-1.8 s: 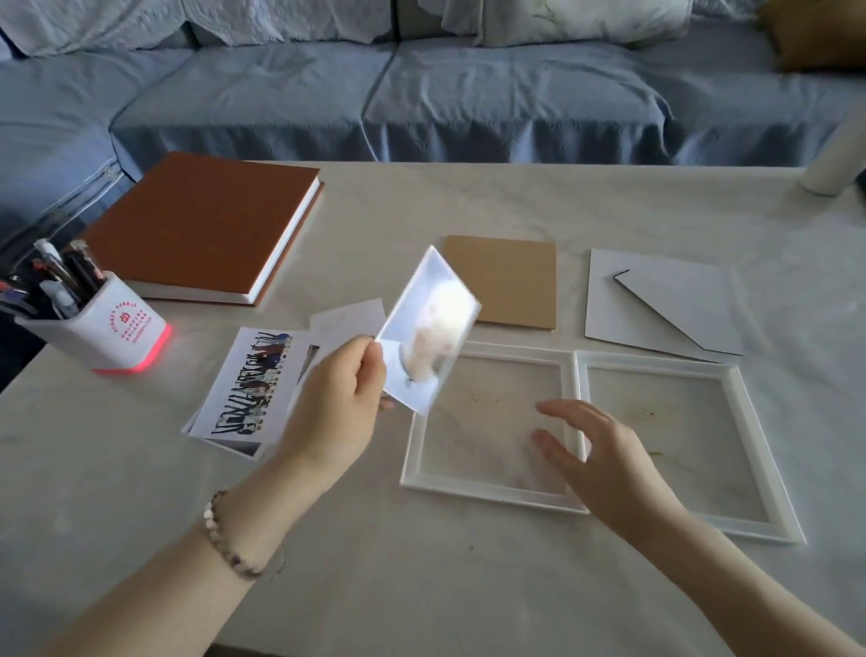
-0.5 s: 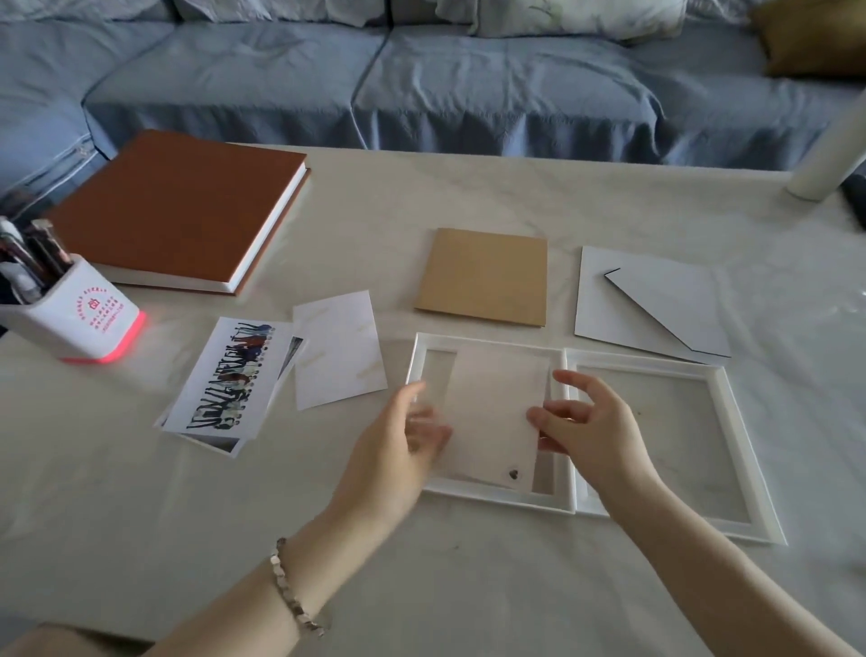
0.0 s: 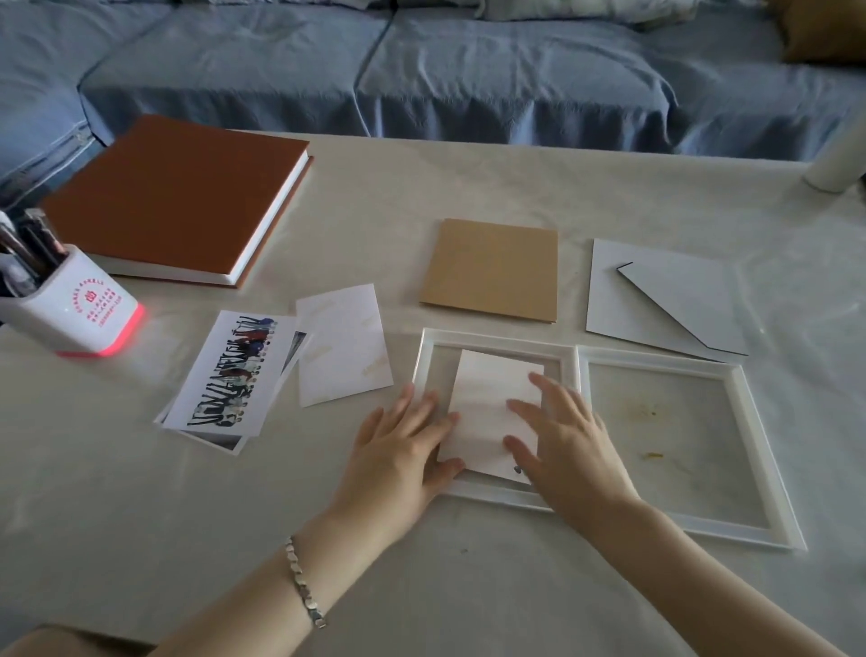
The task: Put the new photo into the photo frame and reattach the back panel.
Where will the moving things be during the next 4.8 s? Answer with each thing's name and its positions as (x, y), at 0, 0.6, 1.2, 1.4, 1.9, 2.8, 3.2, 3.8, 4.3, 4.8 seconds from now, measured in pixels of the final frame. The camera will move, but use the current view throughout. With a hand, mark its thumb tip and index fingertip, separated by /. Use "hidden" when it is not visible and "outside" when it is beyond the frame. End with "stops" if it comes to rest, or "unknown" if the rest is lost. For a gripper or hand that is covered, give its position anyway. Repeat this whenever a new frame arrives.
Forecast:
back panel with stand: (492, 270) (492, 270) (492, 270) (492, 270) (487, 264) (555, 389) (543, 409) (551, 384) (510, 403) (494, 413)
left hand: (463, 449)/(461, 398) (470, 453)/(461, 409) (468, 457)/(457, 420) (470, 453)/(462, 409) (474, 454)/(468, 400) (435, 338)/(448, 362) (455, 424)/(467, 404) (424, 361)/(412, 333) (403, 443)/(414, 402) (402, 473)/(419, 420)
right hand: (510, 436)/(512, 403) (502, 428)/(507, 420) (504, 428)/(508, 422) (499, 426)/(502, 410) (515, 305)/(550, 306) (668, 364)/(683, 361) (651, 375)/(627, 348) (625, 408)/(603, 396) (575, 405)/(570, 394) (557, 410)/(553, 400)

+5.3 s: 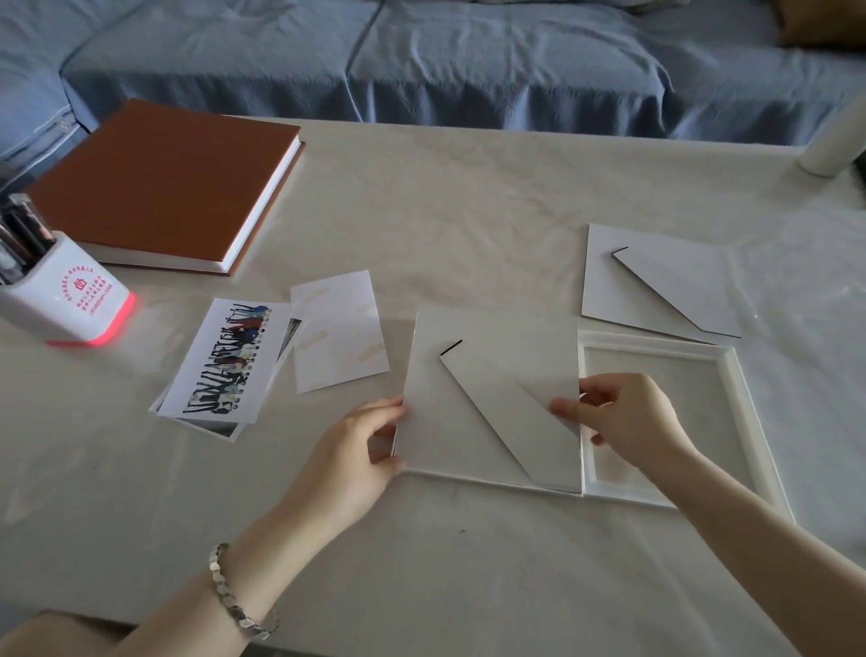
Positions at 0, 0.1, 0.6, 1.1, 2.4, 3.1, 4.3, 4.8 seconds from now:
left hand: (399, 461)/(412, 404) (397, 462)/(412, 404) (410, 454)/(418, 410) (431, 442)/(425, 365) (446, 379)/(433, 331) (443, 378)/(433, 349) (439, 383)/(431, 356) (441, 383)/(430, 356)
right hand: (549, 398)/(561, 407) (550, 401)/(566, 411) (556, 419)/(554, 406) (552, 418)/(556, 409) (499, 337)/(493, 304) (466, 336)/(462, 317) (505, 370)/(516, 361) (538, 373)/(546, 364)

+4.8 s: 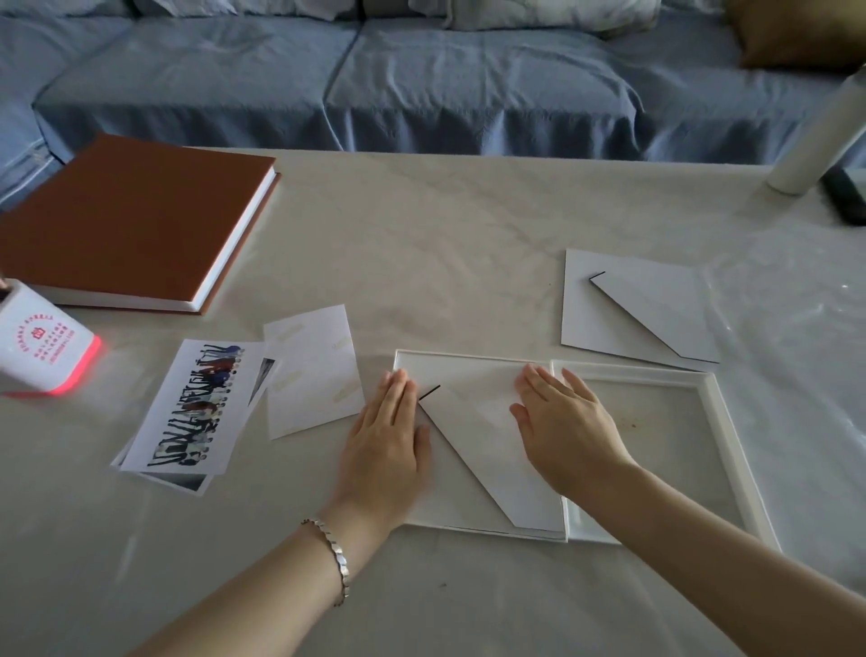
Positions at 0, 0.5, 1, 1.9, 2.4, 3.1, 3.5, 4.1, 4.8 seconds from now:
white photo frame: (474, 442) (474, 442) (462, 447) (433, 487) (449, 483) (446, 466) (443, 464) (487, 390) (462, 343)
back panel with stand: (474, 442) (471, 442) (461, 444) (432, 481) (448, 478) (445, 461) (441, 459) (485, 386) (458, 337)
white photo frame: (660, 451) (660, 451) (660, 451) (638, 460) (679, 472) stops
left hand: (418, 423)/(408, 392) (426, 418)/(411, 374) (389, 426)/(389, 379) (345, 411)/(339, 443) (352, 394)/(357, 419) (346, 390)/(342, 425) (342, 390)/(346, 419) (413, 400)/(411, 434) (378, 401)/(402, 446)
right hand: (518, 408)/(527, 396) (535, 408)/(522, 380) (531, 410)/(540, 368) (526, 385)/(517, 363) (531, 381)/(520, 373) (530, 426)/(523, 417) (521, 427)/(512, 421) (564, 424)/(559, 420) (508, 414)/(510, 437)

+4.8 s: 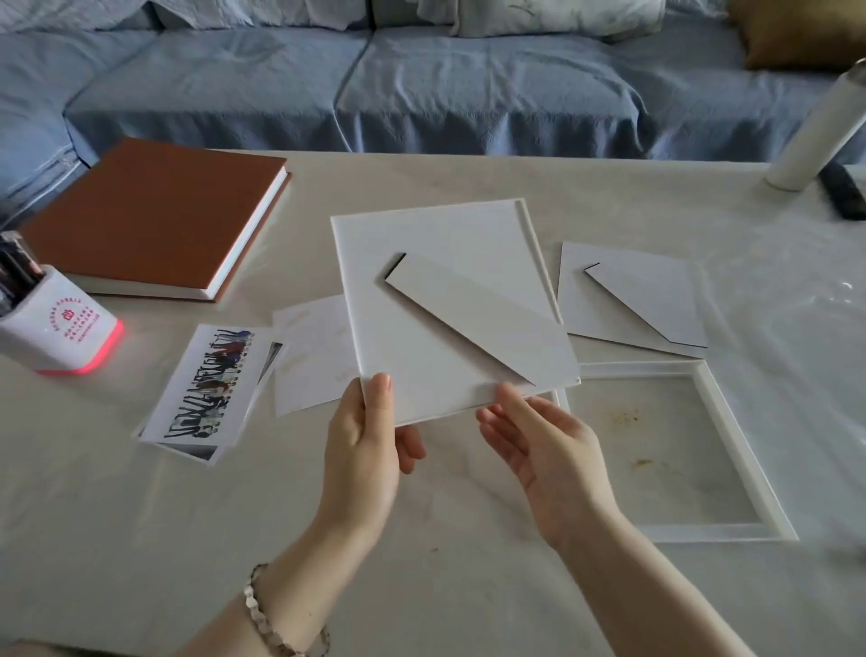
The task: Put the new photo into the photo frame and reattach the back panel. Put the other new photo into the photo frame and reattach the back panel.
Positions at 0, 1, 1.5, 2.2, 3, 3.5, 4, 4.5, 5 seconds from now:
portrait photo: hidden hidden hidden hidden (469, 340) (461, 307) stops
white photo frame: (451, 314) (468, 315) (468, 341) (492, 344) (472, 341) (462, 309) stops
back panel with stand: (451, 314) (468, 315) (468, 340) (440, 344) (409, 348) (422, 296) stops
three-panel photo: (315, 354) (315, 354) (315, 354) (315, 354) (315, 354) (307, 347) (306, 344) (437, 390) (751, 459)
left hand: (374, 370)/(396, 411) (463, 403)/(433, 391) (438, 410)/(413, 384) (460, 292)/(480, 312) (356, 334)/(367, 337) (298, 395)/(287, 370) (292, 385)/(287, 374) (386, 376)/(373, 324) (652, 423)/(632, 397)
right hand: (496, 384)/(497, 405) (518, 397)/(530, 398) (544, 419)/(542, 419) (536, 375)/(535, 357) (553, 383)/(546, 371) (483, 359)/(498, 323) (360, 367)/(365, 379) (530, 392)/(519, 389) (787, 472)/(745, 446)

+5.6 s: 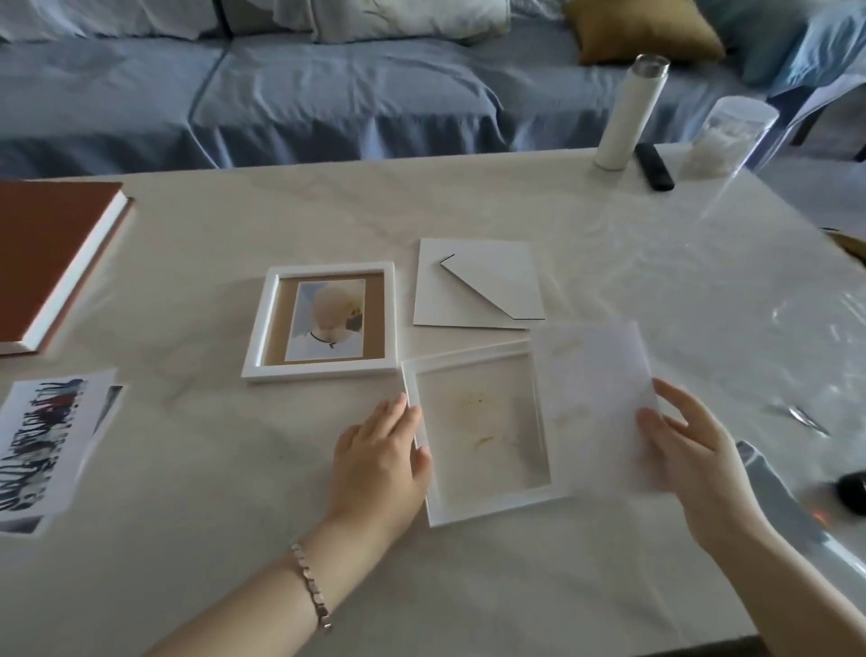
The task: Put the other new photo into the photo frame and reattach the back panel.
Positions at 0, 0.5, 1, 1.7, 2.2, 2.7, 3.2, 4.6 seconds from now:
three-panel photo: (598, 408) (500, 422) (433, 445) (425, 454) (422, 451) (429, 450) (430, 448) (409, 451)
white photo frame: (487, 428) (430, 453) (425, 455) (434, 452) stops
back panel with stand: (476, 283) (476, 283) (476, 283) (476, 283) (476, 283) (476, 283) (476, 283) (404, 251)
left hand: (425, 442)/(421, 405) (339, 474)/(347, 449) (348, 479)/(363, 456) (344, 481)/(361, 458) (363, 473)/(364, 456) (369, 472)/(367, 444) (387, 478)/(393, 439) (317, 298)/(327, 314)
right hand: (638, 409)/(634, 375) (547, 413)/(546, 368) (484, 434)/(465, 398) (405, 468)/(423, 434) (398, 466)/(417, 439) (402, 481)/(420, 440) (403, 464)/(421, 426) (427, 359)/(447, 259)

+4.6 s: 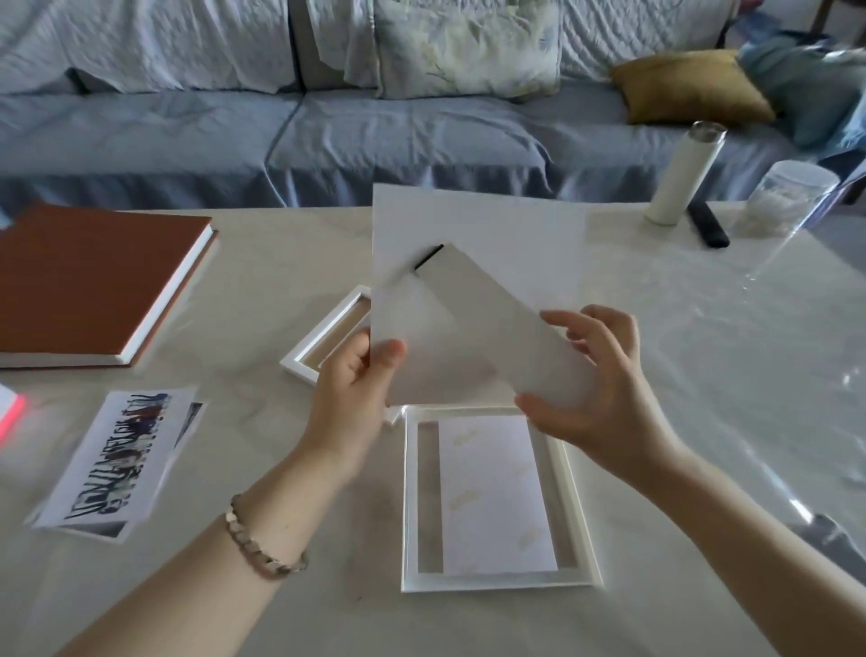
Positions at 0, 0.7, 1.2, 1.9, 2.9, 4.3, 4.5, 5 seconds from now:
back panel with stand: (480, 298) (521, 463) (500, 485) (493, 491) stops
left hand: (403, 338)/(410, 354) (434, 572)/(405, 463) (439, 611)/(410, 473) (429, 592)/(410, 470) (425, 447)/(421, 427) (489, 576)/(461, 435) (488, 571)/(462, 433) (490, 562)/(418, 442)
right hand: (512, 405)/(535, 312) (549, 488)/(558, 469) (523, 507)/(539, 488) (518, 514)/(528, 490) (516, 514)/(531, 486) (512, 567)/(552, 471) (509, 570)/(551, 475) (578, 515)/(555, 515)

